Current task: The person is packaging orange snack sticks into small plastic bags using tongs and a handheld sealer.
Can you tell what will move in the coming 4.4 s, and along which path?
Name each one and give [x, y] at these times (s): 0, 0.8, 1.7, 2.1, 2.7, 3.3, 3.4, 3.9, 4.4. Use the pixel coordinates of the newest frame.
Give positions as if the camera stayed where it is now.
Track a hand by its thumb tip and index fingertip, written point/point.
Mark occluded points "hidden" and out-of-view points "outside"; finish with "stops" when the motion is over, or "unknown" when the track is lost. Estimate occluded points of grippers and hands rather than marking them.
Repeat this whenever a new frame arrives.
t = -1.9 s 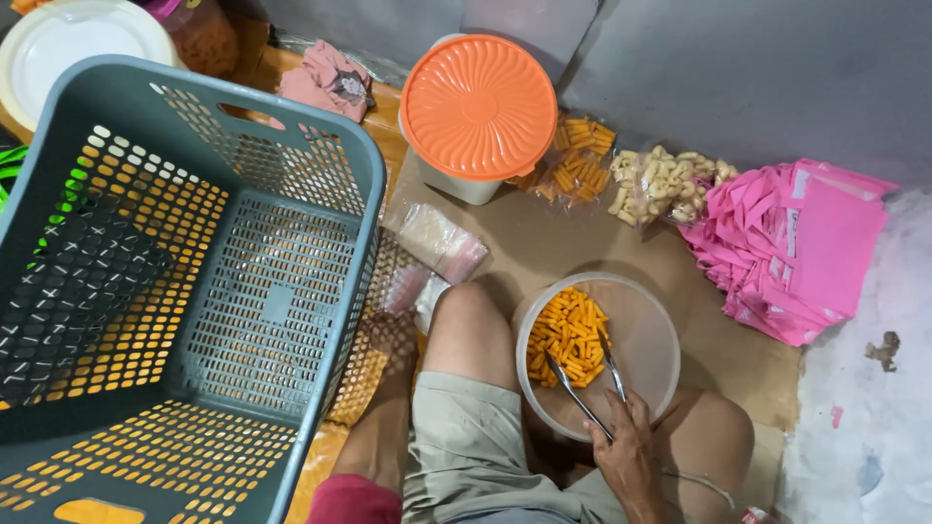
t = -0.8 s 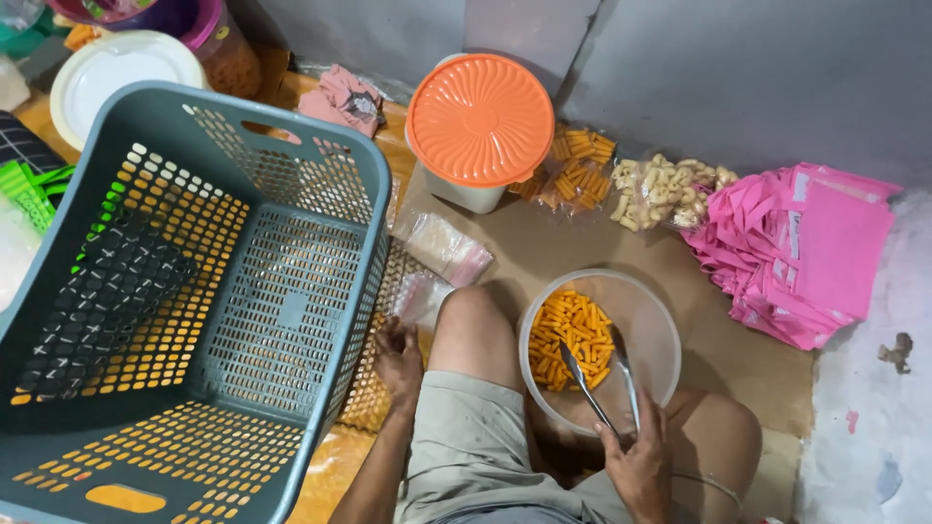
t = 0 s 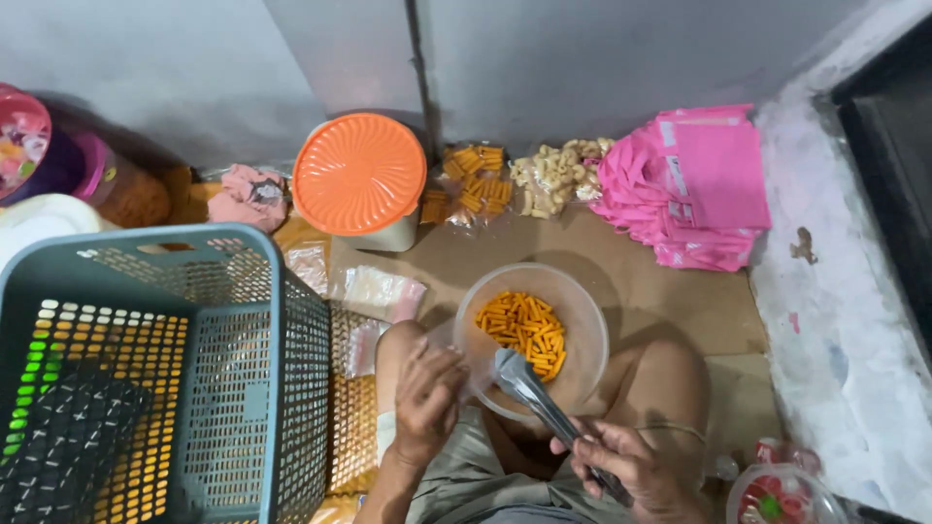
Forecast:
metal tongs: [539, 402] [548, 407] [497, 433] [509, 428] [543, 335] [551, 355] [567, 387] [521, 393] [543, 349]
small clear plastic bag: [449, 364] [450, 350] [490, 392] [452, 383] [423, 371] [427, 356] [424, 354] [450, 368] [429, 352]
orange snack stick: hidden hidden hidden hidden hidden hidden [532, 362] [469, 366] [443, 346]
left hand: [463, 378]/[461, 378] [466, 365]/[463, 363] [495, 417]/[483, 362] [469, 370]/[466, 361] [421, 339]/[430, 341] [418, 333]/[425, 334] [417, 332]/[423, 331] [450, 354]/[451, 340] [430, 345]/[426, 332]
right hand: [577, 446]/[556, 426] [569, 449]/[565, 416] [516, 461]/[509, 422] [524, 450]/[525, 406] [545, 356]/[558, 342] [576, 387]/[565, 360] [594, 421]/[575, 390] [548, 423]/[540, 387] [559, 377]/[561, 356]

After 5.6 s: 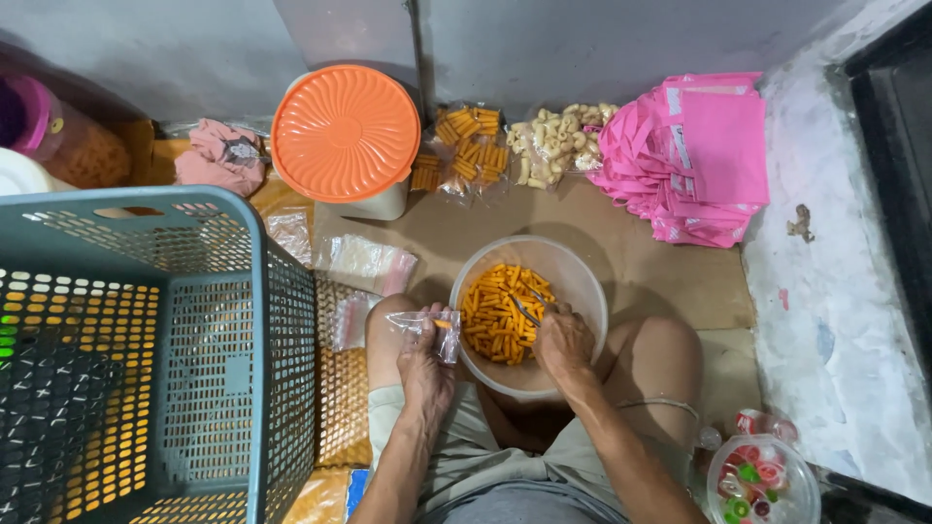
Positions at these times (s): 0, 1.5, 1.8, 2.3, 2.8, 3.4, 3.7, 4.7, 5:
metal tongs: [533, 309] [500, 363] [502, 355] [551, 310] [546, 300] [528, 364] [486, 359] [523, 299] [537, 309]
orange snack stick: hidden hidden hidden hidden hidden [468, 334] [429, 318] hidden hidden
right hand: [542, 332]/[550, 316] [532, 391]/[525, 352] [527, 383]/[528, 347] [569, 326]/[571, 323] [559, 325]/[565, 323] [551, 400]/[551, 376] [509, 392]/[510, 365] [542, 320]/[543, 314] [547, 335]/[553, 322]

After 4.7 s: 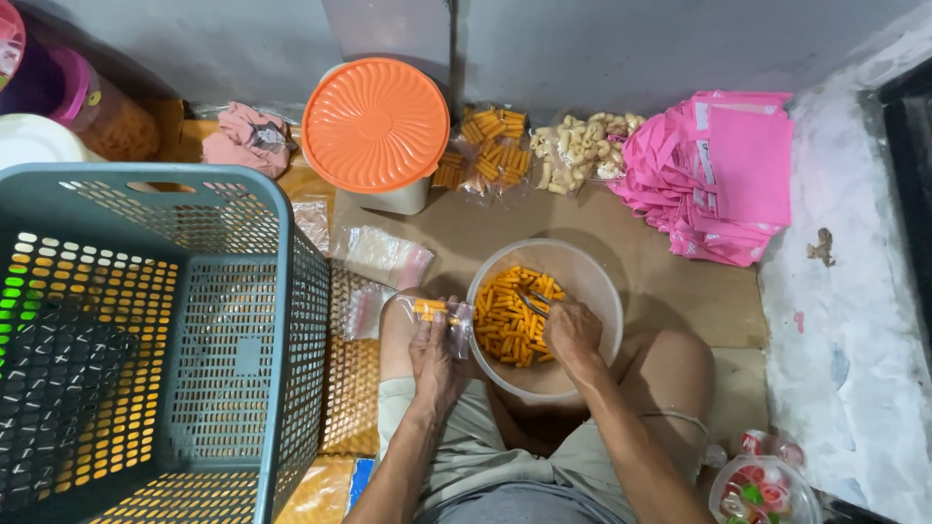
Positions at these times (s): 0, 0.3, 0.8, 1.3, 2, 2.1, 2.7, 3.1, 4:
metal tongs: [537, 303] [553, 313] [504, 361] [498, 372] [493, 350] [493, 353] [485, 364] [511, 359] [543, 316]
orange snack stick: hidden hidden [458, 330] [433, 308] hidden hidden hidden hidden hidden
left hand: [440, 313]/[444, 299] [436, 312]/[441, 299] [433, 312]/[436, 297] [437, 316]/[438, 297] [431, 318]/[438, 296] [426, 318]/[432, 296] [393, 319]/[418, 290] [417, 314]/[430, 295] [420, 300]/[429, 293]
right hand: [555, 325]/[556, 319] [562, 339]/[568, 327] [529, 400]/[531, 375] [518, 398]/[519, 372] [516, 381]/[517, 341] [516, 381]/[517, 342] [503, 389]/[505, 353] [528, 385]/[532, 347] [560, 333]/[563, 321]

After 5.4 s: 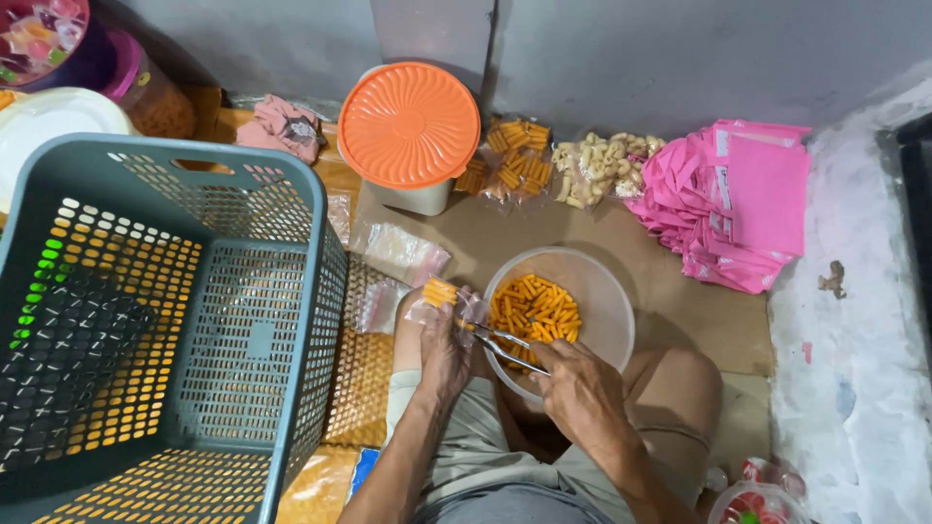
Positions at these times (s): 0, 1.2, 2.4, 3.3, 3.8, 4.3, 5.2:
metal tongs: [510, 348] [506, 354] [509, 357] [525, 359] [509, 364] [571, 342] [573, 370]
small clear plastic bag: [447, 306] [450, 303] [463, 314] [473, 323] [466, 328] [445, 313] [448, 309]
orange snack stick: [467, 325] [449, 319] hidden hidden hidden hidden hidden
left hand: [446, 305]/[457, 289] [427, 303]/[458, 286] [405, 314]/[474, 298] [408, 309]/[459, 274] [442, 300]/[452, 284] [422, 288]/[421, 273] [431, 283]/[429, 269]
right hand: [537, 379]/[534, 350] [525, 384]/[529, 348] [522, 385]/[524, 352] [539, 386]/[543, 355] [534, 402]/[541, 359] [585, 374]/[592, 348] [592, 396]/[591, 369]

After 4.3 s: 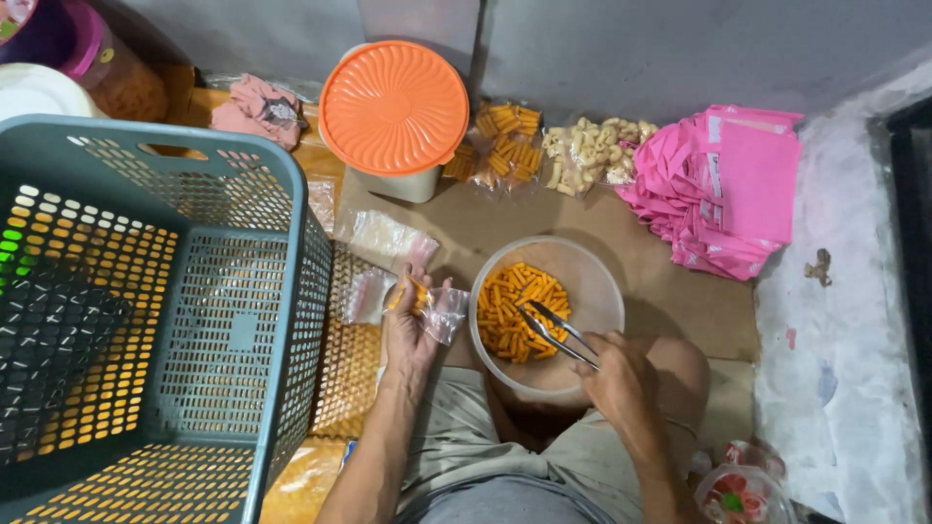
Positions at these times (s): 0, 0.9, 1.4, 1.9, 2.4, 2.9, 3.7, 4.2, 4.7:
metal tongs: [561, 335] [564, 364] [529, 361] [501, 342] [550, 318] [520, 321] [537, 348] [494, 339] [488, 329]
orange snack stick: hidden [501, 318] [461, 326] [428, 288] hidden hidden hidden hidden hidden
orange snack stick: hidden hidden hidden hidden hidden hidden [479, 318] [435, 299] [433, 295]
left hand: [409, 281]/[408, 265] [418, 276]/[415, 261] [421, 280]/[422, 264] [412, 286]/[426, 262] [423, 284]/[431, 264] [426, 273]/[433, 262] [400, 276]/[431, 264] [406, 283]/[428, 262] [423, 286]/[432, 264]
right hand: [575, 366]/[582, 340] [582, 390]/[582, 362] [554, 387]/[549, 355] [516, 364]/[517, 332] [563, 356]/[565, 329] [532, 346]/[539, 334] [571, 371]/[554, 355] [519, 369]/[516, 339] [508, 368]/[514, 327]

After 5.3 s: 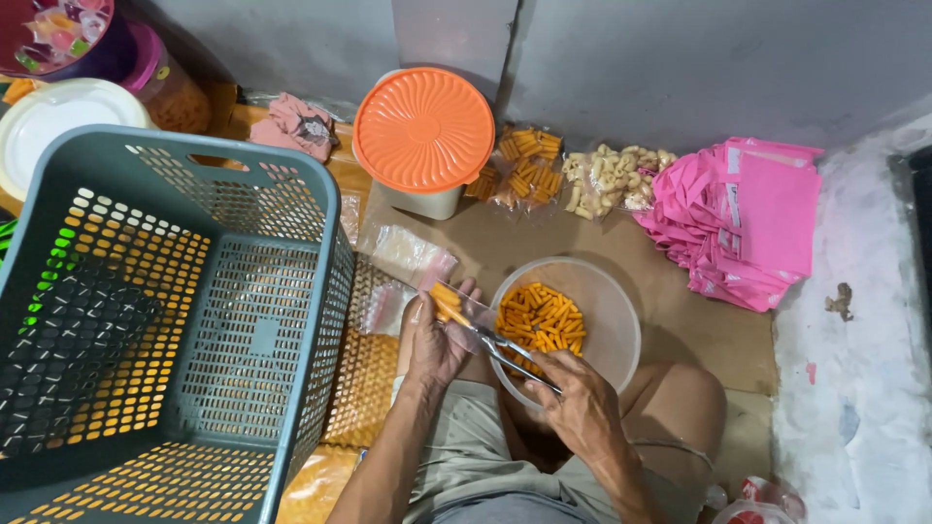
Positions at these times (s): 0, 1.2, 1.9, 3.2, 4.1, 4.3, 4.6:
metal tongs: [511, 357] [502, 357] [589, 328] [509, 346] [561, 332] stops
orange snack stick: hidden hidden hidden [466, 337] [468, 316] stops
left hand: [424, 293]/[454, 279] [451, 301]/[453, 280] [448, 291]/[454, 277] [458, 285]/[472, 290] [455, 287]/[463, 280] stops
right hand: [529, 387]/[533, 353] [519, 385]/[525, 352] [605, 353]/[607, 337] [553, 364]/[538, 348] [585, 353]/[582, 339] [566, 356]/[573, 340] [573, 351]/[575, 339]

